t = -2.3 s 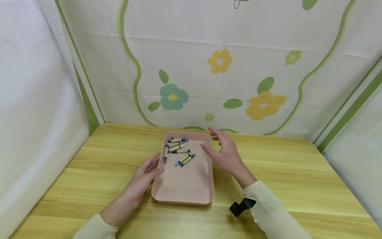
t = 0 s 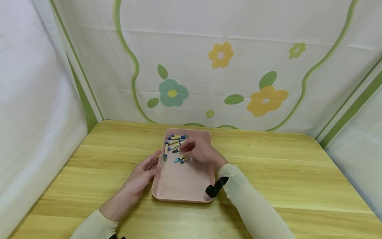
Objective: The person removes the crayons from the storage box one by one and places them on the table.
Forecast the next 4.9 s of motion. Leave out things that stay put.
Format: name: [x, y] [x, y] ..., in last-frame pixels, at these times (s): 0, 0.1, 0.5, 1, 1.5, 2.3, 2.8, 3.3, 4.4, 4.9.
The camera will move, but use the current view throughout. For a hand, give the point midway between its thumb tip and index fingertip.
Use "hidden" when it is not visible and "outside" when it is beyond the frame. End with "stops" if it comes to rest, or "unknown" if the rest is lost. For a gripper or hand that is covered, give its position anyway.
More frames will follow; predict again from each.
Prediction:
light blue crayon: [180, 159] [180, 159] [180, 159] [182, 158] [182, 157] [190, 145] [207, 139] [219, 136] [225, 136] [230, 136]
right hand: [180, 154] [180, 155] [181, 156] [182, 157] [182, 157] [191, 145] [208, 140] [220, 136] [227, 135] [231, 136]

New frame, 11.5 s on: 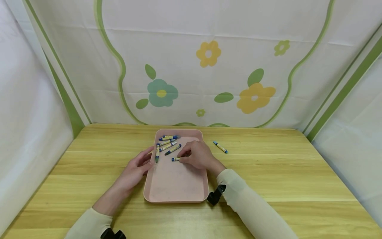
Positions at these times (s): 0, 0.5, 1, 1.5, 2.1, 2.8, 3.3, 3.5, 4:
green crayon: [179, 159] [179, 157] [180, 152] [183, 148] [200, 139] [219, 133] [222, 137] [223, 139] [222, 143]
right hand: [178, 160] [178, 159] [179, 154] [183, 150] [200, 140] [219, 134] [223, 137] [223, 139] [223, 143]

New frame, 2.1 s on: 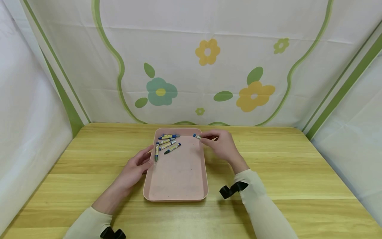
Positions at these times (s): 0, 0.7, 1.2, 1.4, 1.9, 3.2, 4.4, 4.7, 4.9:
green crayon: [199, 137] [218, 132] [222, 135] [222, 138] [222, 142] [220, 144] hidden hidden hidden
right hand: [199, 139] [218, 133] [222, 136] [223, 138] [222, 141] [220, 143] [209, 135] [205, 132] [202, 130]

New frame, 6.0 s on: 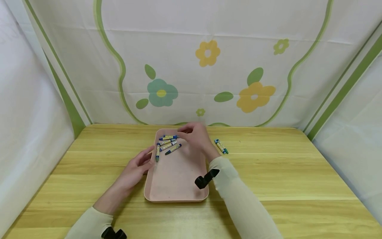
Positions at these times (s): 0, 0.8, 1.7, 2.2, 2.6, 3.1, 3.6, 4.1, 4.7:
right hand: [177, 133] [173, 144] [173, 150] [171, 151] [171, 151] [171, 152] [170, 150] [171, 147] [171, 144]

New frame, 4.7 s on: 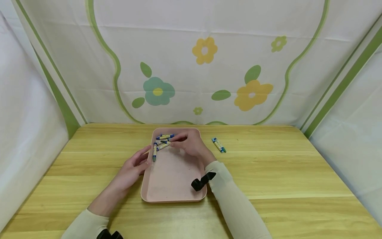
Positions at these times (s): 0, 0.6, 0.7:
dark green crayon: [169, 142] [176, 135] [179, 132]
right hand: [169, 143] [176, 136] [179, 134]

